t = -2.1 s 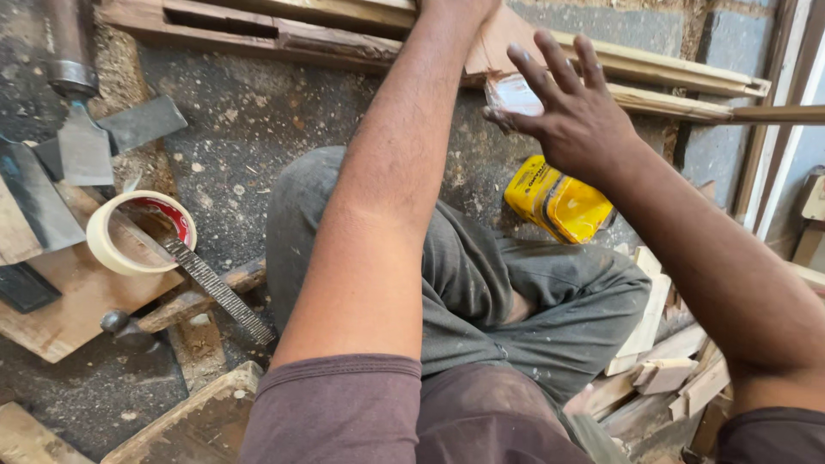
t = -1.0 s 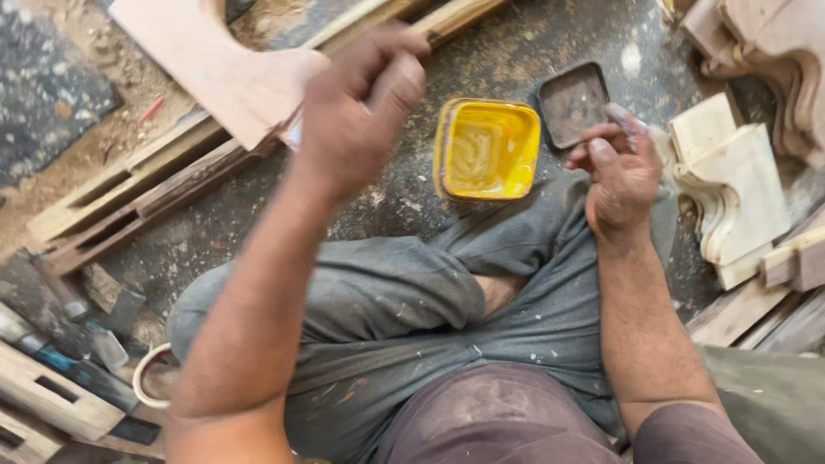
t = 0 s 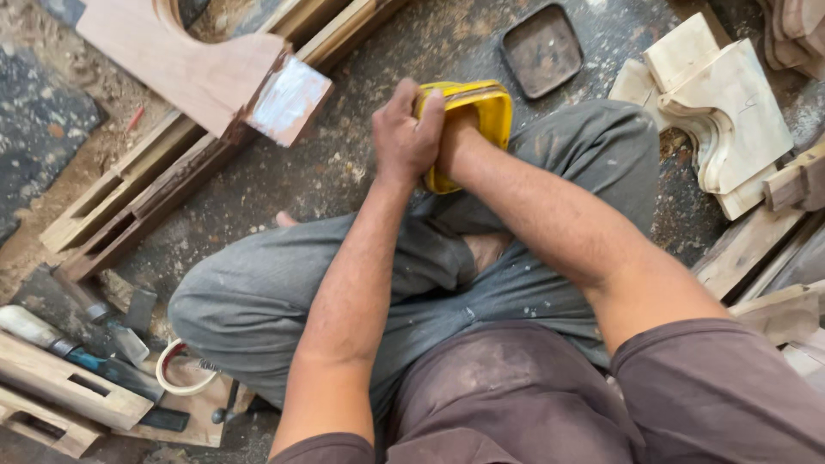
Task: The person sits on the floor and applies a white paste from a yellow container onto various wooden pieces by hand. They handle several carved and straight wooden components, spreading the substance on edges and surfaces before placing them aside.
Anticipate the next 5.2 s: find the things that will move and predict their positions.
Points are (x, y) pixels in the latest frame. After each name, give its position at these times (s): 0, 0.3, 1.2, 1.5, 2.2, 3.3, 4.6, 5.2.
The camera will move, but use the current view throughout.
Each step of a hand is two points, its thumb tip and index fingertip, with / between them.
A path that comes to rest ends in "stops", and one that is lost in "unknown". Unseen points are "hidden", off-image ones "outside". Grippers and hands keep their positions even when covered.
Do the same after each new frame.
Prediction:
carved reddish wooden piece with tape strip: (187, 71) (187, 71) (235, 42) (138, 12) (114, 74) (130, 54) (117, 73) (162, 76)
yellow plastic glue container: (464, 129) (449, 140) (435, 122) stops
left hand: (434, 96)/(418, 110) (423, 94)/(411, 110) (252, 5)/outside (205, 28)/(64, 27) (185, 73)/(82, 112) (191, 57)/(88, 102) (169, 66)/(66, 112) (191, 63)/(57, 103)
right hand: (415, 135)/(415, 126) (441, 147)/(441, 138) (529, 160)/(527, 142) (529, 163)/(519, 132) (402, 114)/(378, 61) (424, 58)/(377, 27) (448, 128)/(430, 63) (457, 108)/(416, 87)

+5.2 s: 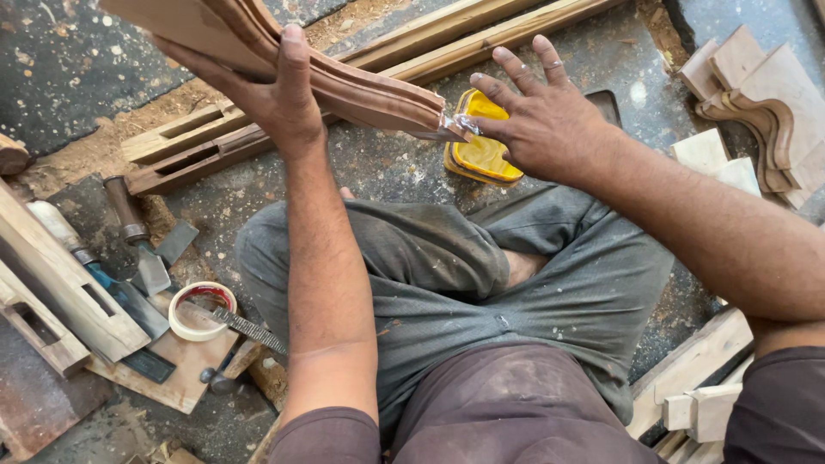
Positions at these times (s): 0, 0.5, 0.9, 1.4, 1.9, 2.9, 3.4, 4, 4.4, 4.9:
carved reddish wooden piece with tape strip: (258, 54) (239, 59) (229, 54) (208, 64) (216, 78) (284, 72) (316, 82) (307, 84) (314, 95) (314, 95)
yellow plastic glue container: (482, 144) (482, 144) (482, 144) (482, 144) (482, 144) (482, 144) (482, 144) (482, 144) (532, 139) (523, 165)
left hand: (288, 49)/(157, 54) (277, 50)/(149, 61) (262, 52)/(153, 75) (229, 57)/(142, 69) (240, 58)/(160, 76) (249, 42)/(275, 25) (280, 73)/(301, 66) (290, 81)/(311, 99) (388, 101)/(395, 127) (492, 126)/(489, 125)
right hand: (506, 142)/(471, 118) (508, 88)/(476, 51) (513, 157)/(505, 121) (535, 155)/(544, 154) (481, 86)/(510, 64) (561, 180)/(566, 164) (594, 156)/(609, 135) (564, 166)/(583, 131) (536, 174)/(570, 134) (539, 148)/(514, 150)

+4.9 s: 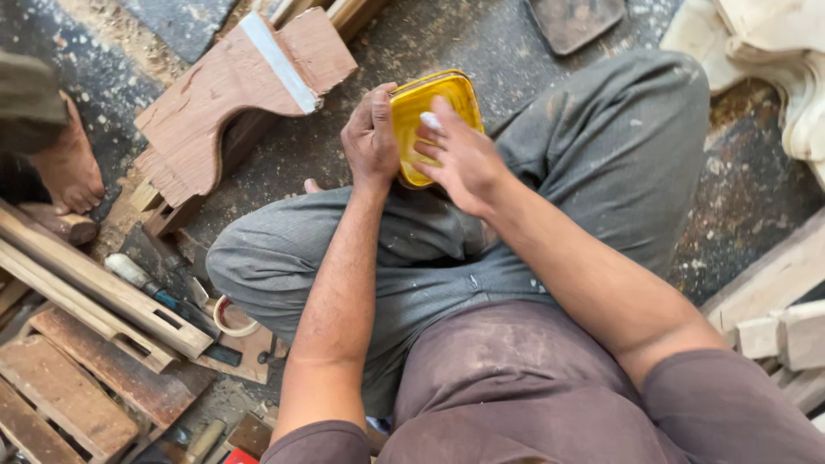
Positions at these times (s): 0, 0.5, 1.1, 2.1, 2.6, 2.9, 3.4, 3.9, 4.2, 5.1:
yellow plastic glue container: (432, 126) (431, 132) (437, 135) (352, 159) (358, 164) (373, 165) (383, 156) (361, 159) (355, 95) (420, 47)
left hand: (378, 97)/(387, 88) (382, 103)/(391, 95) (385, 98)/(393, 90) (401, 94)/(391, 87) (390, 85)/(399, 91) (399, 79)/(406, 90) (413, 84)/(419, 94) (383, 77)/(391, 80) (335, 59)/(347, 58) (233, 52)/(212, 31)
right hand: (441, 103)/(423, 109) (423, 79)/(395, 104) (418, 95)/(391, 112) (477, 114)/(475, 105) (493, 135)/(498, 130) (498, 141)/(505, 139) (496, 120)/(504, 123) (471, 144)/(484, 149) (435, 114)/(416, 94) (391, 87)/(384, 70)

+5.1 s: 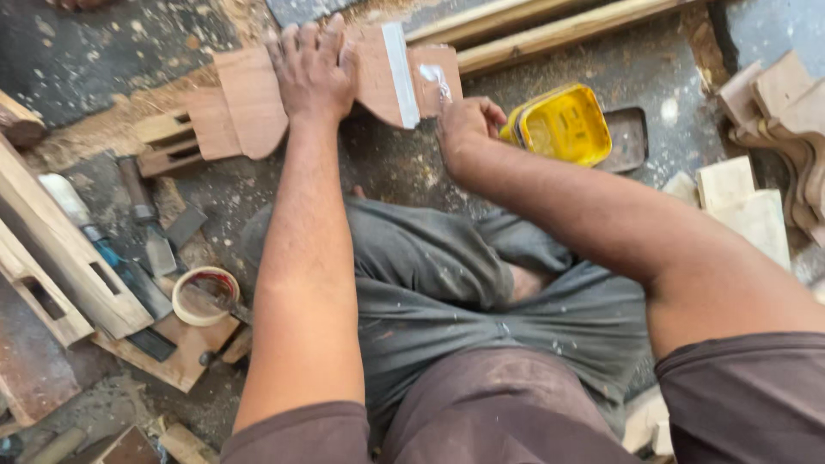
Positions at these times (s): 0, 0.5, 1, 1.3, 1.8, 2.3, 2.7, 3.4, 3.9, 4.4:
carved reddish wooden piece with tape strip: (322, 80) (315, 68) (315, 68) (315, 68) (315, 68) (315, 68) (315, 68) (307, 59) (315, 65) (318, 57)
yellow plastic glue container: (558, 129) (558, 129) (572, 149) (569, 160) (536, 162) (527, 138) (548, 113) stops
left hand: (350, 41)/(333, 12) (434, 33)/outside (589, 98)/(550, 105) (559, 146)/(519, 155) (532, 142)/(511, 144) (496, 114)/(495, 129) (422, 63)/(416, 49) (381, 88)/(369, 22) (357, 99)/(365, 19) (356, 88)/(366, 4)
right hand: (471, 138)/(465, 121) (639, 156)/(640, 120) (680, 194)/(686, 161) (689, 199)/(686, 169) (483, 164)/(487, 171) (556, 177)/(541, 152) (504, 124)/(495, 92) (469, 105)/(461, 87) (460, 93)/(457, 25) (477, 94)/(442, 68)

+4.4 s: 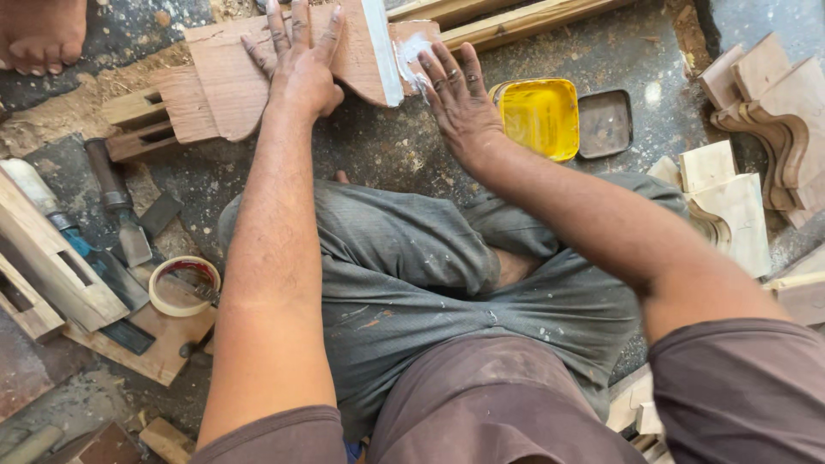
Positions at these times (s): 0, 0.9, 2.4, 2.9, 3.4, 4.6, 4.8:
carved reddish wooden piece with tape strip: (290, 62) (310, 50) (291, 51) (289, 56) (296, 57) (294, 63) (294, 63)
left hand: (332, 95)/(341, 8) (316, 31)/outside (347, 20)/outside (343, 24)/(314, 9) (350, 27)/outside (511, 96)/(501, 93) (536, 99)/(516, 87)
right hand: (458, 101)/(422, 74) (532, 163)/(523, 128) unknown

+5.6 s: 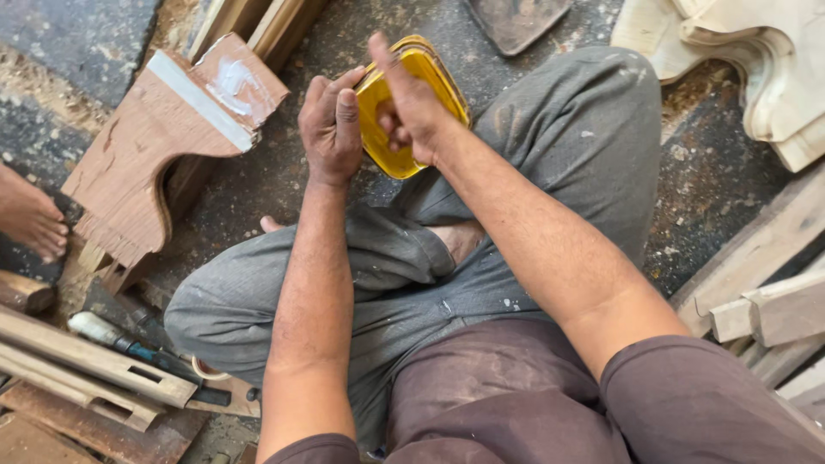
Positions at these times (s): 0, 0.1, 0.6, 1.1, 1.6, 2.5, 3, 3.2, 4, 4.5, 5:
carved reddish wooden piece with tape strip: (161, 139) (161, 139) (161, 139) (161, 139) (161, 139) (161, 139) (142, 146) (130, 153) (75, 181) stops
yellow plastic glue container: (410, 108) (411, 112) (411, 111) (405, 97) (408, 108) (378, 63) (378, 63) (378, 63) (378, 63) (358, 119) (361, 119)
left hand: (354, 88)/(360, 70) (357, 90)/(362, 70) (364, 99)/(369, 76) (354, 96)/(357, 74) (356, 101)/(352, 77) (182, 69)/(192, 63) (125, 101)/(102, 88) (119, 98)/(84, 91) (251, 103)/(234, 72) (299, 103)/(284, 76) (326, 100)/(321, 80)
right hand: (385, 51)/(382, 102) (372, 87)/(377, 127) (397, 156)/(390, 151) (386, 129)/(380, 116) (381, 129)/(378, 120) (337, 146)/(301, 105) (235, 49)/(196, 54) (240, 49)/(195, 38) (442, 67)/(444, 13) (395, 74)/(386, 13) (386, 128)/(386, 114)

